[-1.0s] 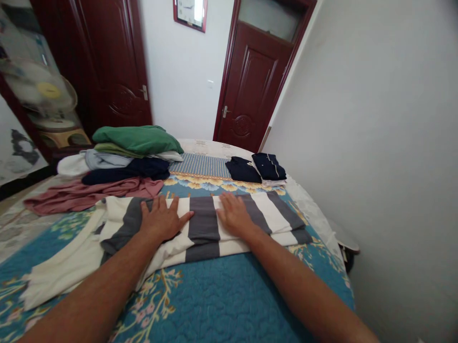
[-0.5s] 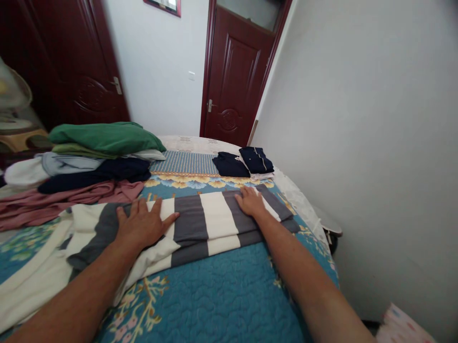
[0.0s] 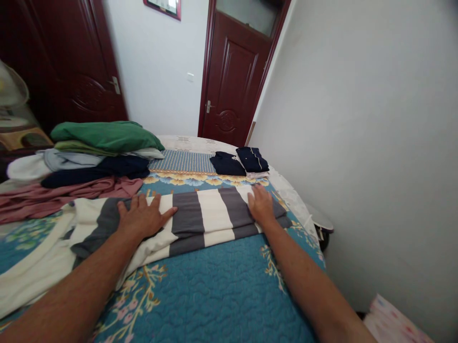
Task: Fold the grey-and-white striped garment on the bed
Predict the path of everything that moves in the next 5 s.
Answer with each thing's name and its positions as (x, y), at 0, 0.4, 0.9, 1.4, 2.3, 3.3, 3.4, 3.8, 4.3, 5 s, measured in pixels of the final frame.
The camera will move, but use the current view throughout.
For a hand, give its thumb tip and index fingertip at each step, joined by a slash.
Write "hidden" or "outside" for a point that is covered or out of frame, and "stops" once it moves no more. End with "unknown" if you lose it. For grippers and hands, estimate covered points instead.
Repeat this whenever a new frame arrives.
grey-and-white striped garment: (182, 222) (182, 222) (182, 227) (179, 228) (179, 234) (174, 234) (181, 226) (183, 225) (182, 225) (186, 223)
left hand: (174, 206)/(158, 194) (175, 207)/(158, 195) (136, 238)/(128, 226) (118, 257)/(126, 245) (97, 227)/(108, 200) (85, 244)/(95, 236) unknown
right hand: (250, 195)/(250, 188) (244, 210)/(249, 200) (264, 205)/(263, 199) (185, 237)/(183, 209) (162, 238)/(165, 227) (161, 230)/(157, 237) (168, 209)/(164, 215) (178, 205)/(175, 210) (179, 209)/(177, 213) (181, 211)/(182, 203)

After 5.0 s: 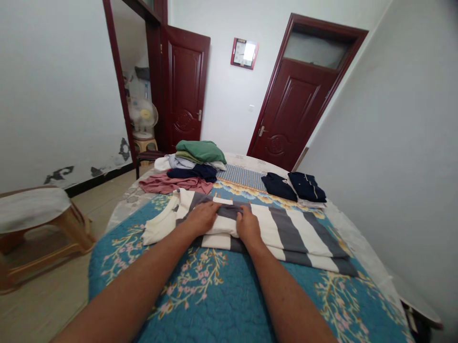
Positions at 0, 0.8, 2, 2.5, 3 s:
left hand: (217, 215)/(223, 208) (216, 224)/(214, 205) (210, 223)/(205, 204) (215, 225)/(215, 209) (212, 210)/(204, 196)
right hand: (241, 214)/(240, 208) (216, 216)/(223, 205) (304, 233)/(312, 228) (308, 236)/(312, 232) (307, 239)/(312, 231)

